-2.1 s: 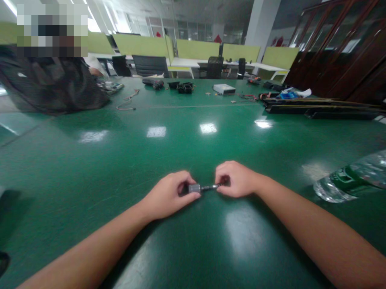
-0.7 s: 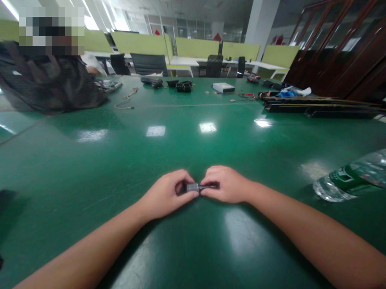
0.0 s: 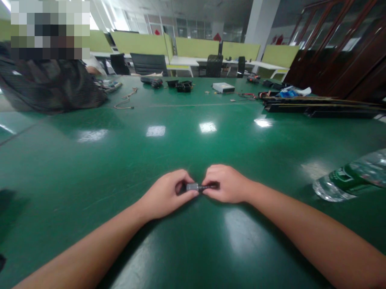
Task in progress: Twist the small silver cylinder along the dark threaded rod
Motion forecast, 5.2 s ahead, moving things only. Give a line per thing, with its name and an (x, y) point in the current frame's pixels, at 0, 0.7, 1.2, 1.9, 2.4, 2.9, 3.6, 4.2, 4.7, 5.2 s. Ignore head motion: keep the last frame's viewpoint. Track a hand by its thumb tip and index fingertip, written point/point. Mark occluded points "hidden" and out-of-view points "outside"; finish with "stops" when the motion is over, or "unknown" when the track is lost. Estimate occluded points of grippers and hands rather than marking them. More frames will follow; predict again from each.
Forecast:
right hand: (206, 192)/(205, 191) (210, 192)/(210, 190) (223, 186)/(224, 183) (205, 192)/(204, 190) (204, 192)/(204, 191) (205, 193)/(206, 191) (209, 193)/(209, 191) (223, 186)/(221, 185) (203, 194)/(202, 191) (204, 194)/(203, 191)

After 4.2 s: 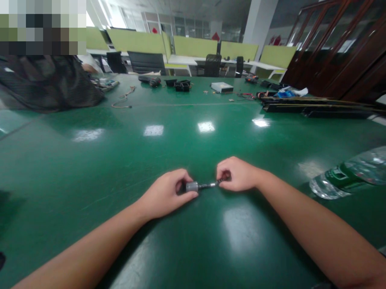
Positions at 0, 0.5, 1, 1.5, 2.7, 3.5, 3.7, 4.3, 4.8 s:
right hand: (222, 185)/(220, 184) (203, 193)/(202, 190) (204, 193)/(203, 190) (204, 193)/(204, 191) (213, 191)/(214, 190) (203, 196)/(202, 192) (206, 196)/(202, 188) (205, 194)/(202, 192) (203, 195)/(202, 192)

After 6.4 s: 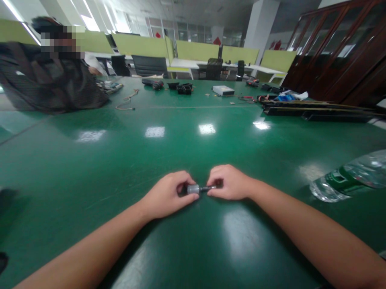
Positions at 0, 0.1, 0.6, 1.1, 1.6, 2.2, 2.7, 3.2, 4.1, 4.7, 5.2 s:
right hand: (210, 194)/(210, 191) (210, 195)/(208, 191) (204, 193)/(196, 182) (204, 193)/(202, 190) (204, 194)/(202, 191) (206, 193)/(205, 192) (209, 193)/(210, 192) (222, 187)/(221, 186) (206, 195)/(202, 191) (205, 191)/(202, 188) (205, 192)/(203, 190)

